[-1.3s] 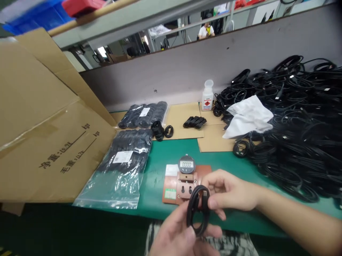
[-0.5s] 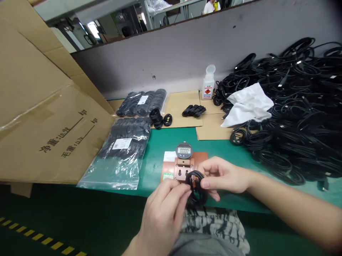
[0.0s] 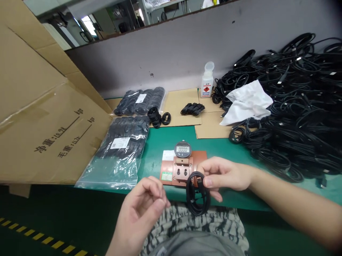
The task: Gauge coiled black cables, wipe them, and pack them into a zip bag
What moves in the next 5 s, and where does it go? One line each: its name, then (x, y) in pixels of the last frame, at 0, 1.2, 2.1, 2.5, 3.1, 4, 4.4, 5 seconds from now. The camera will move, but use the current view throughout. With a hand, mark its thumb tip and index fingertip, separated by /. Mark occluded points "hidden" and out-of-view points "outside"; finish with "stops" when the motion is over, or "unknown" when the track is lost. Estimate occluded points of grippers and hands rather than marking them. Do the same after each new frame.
coiled black cable: (198, 193) (188, 196) (193, 200) (198, 196) (196, 206) (191, 241) (200, 243) (194, 231)
left hand: (165, 197)/(163, 200) (183, 207)/(198, 190) (202, 221)/(192, 195) (192, 209)/(198, 195) (191, 219)/(191, 196) (188, 248)/(192, 255) (185, 238)/(185, 252) (186, 227)/(186, 242)
right hand: (204, 185)/(206, 189) (198, 188)/(195, 188) (195, 189)/(193, 192) (195, 189)/(191, 190) (194, 201)/(187, 201) (186, 231)/(185, 228) (189, 215)/(196, 228) (187, 208)/(194, 213)

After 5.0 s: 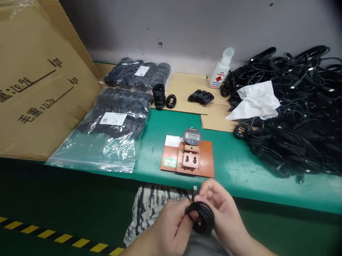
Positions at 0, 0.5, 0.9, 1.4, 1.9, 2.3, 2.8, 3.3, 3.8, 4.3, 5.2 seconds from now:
coiled black cable: (201, 216) (196, 195) (193, 190) (194, 188) (193, 185) stops
left hand: (192, 213)/(192, 227) (189, 193)/(189, 205) (188, 188)/(186, 199) (188, 185)/(187, 197) (189, 182)/(190, 194) (189, 181)/(190, 194) (190, 182)/(191, 194) (190, 181)/(192, 194) (189, 181)/(192, 193) (191, 183)/(192, 197) (189, 190)/(198, 194)
right hand: (196, 195)/(200, 199) (198, 194)/(188, 186) (195, 189)/(187, 177) (197, 184)/(188, 182) (196, 181)/(195, 191) (197, 181)/(197, 192) (197, 180)/(196, 191) (198, 179)/(195, 190) (197, 180)/(195, 191) (199, 182)/(198, 195) (200, 197)/(197, 195)

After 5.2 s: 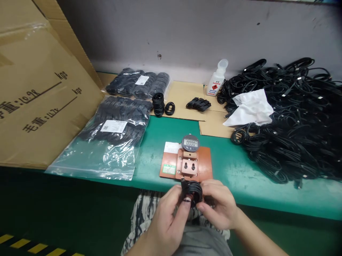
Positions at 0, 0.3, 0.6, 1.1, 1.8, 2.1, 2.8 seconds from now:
coiled black cable: (192, 192) (193, 192) (191, 198) (186, 195) (186, 206) (194, 219) (195, 224)
white wiping cloth: (250, 110) (250, 110) (250, 110) (252, 104) (249, 175) (202, 212) (188, 206)
left hand: (189, 198)/(197, 201) (181, 196)/(185, 183) (181, 195)/(183, 186) (185, 192)/(179, 186) (181, 198)/(182, 194) (190, 210)/(193, 208) (185, 219)/(199, 219)
right hand: (199, 205)/(196, 203) (197, 207)/(197, 207) (193, 213)/(193, 209) (245, 119)/(245, 116) (267, 161)/(266, 153) (217, 201)/(207, 202) (194, 214)/(194, 221)

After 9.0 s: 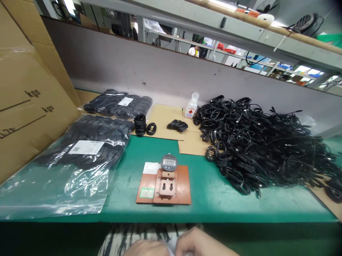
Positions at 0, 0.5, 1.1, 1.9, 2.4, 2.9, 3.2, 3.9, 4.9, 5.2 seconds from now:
coiled black cable: hidden hidden (174, 246) (168, 255) outside outside outside (141, 248) (142, 237) (145, 235)
white wiping cloth: (172, 247) (172, 248) (178, 225) (171, 233) (178, 254) (171, 237) (169, 234) (171, 254) (172, 253) (177, 246)
right hand: outside outside (181, 241)/(185, 233) (176, 226)/(168, 237) outside (172, 235)/(171, 238) (172, 230)/(166, 235) (173, 226)/(160, 238) (173, 218)/(163, 231) (181, 213)/(173, 219)

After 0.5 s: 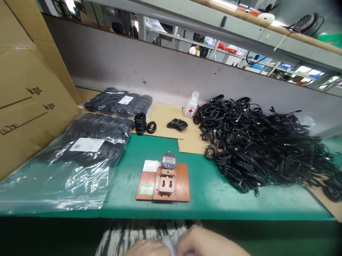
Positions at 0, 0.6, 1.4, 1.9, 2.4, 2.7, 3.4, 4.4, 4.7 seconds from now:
coiled black cable: hidden (172, 242) (166, 251) outside outside outside (140, 243) (141, 233) (144, 231)
white wiping cloth: (171, 245) (177, 222) (170, 229) (176, 250) (170, 233) (167, 230) (170, 249) (170, 248) (175, 241)
right hand: outside (180, 238)/(184, 231) (174, 223)/(167, 233) outside (171, 232)/(170, 234) (171, 227)/(165, 232) (171, 223)/(159, 234) (171, 215)/(162, 228) (180, 210)/(172, 216)

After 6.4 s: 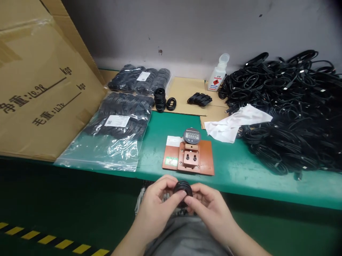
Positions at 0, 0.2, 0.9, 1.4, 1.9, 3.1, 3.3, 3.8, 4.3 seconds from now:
coiled black cable: (183, 192) (183, 196) (182, 195) (182, 190) (182, 191) (186, 190) (187, 193) stops
left hand: (184, 190)/(182, 193) (186, 197)/(181, 199) (185, 193)/(183, 196) (183, 190)/(186, 186) (187, 193)/(186, 185) (197, 208)/(195, 188) (199, 211)/(184, 180) (201, 218)/(183, 179) (197, 215)/(185, 178)
right hand: (183, 198)/(182, 196) (184, 199)/(182, 199) (185, 196)/(180, 197) (186, 192)/(180, 187) (189, 190)/(183, 183) (191, 186)/(189, 188) (190, 186)/(190, 190) (190, 185)/(192, 191) (191, 189)/(189, 189)

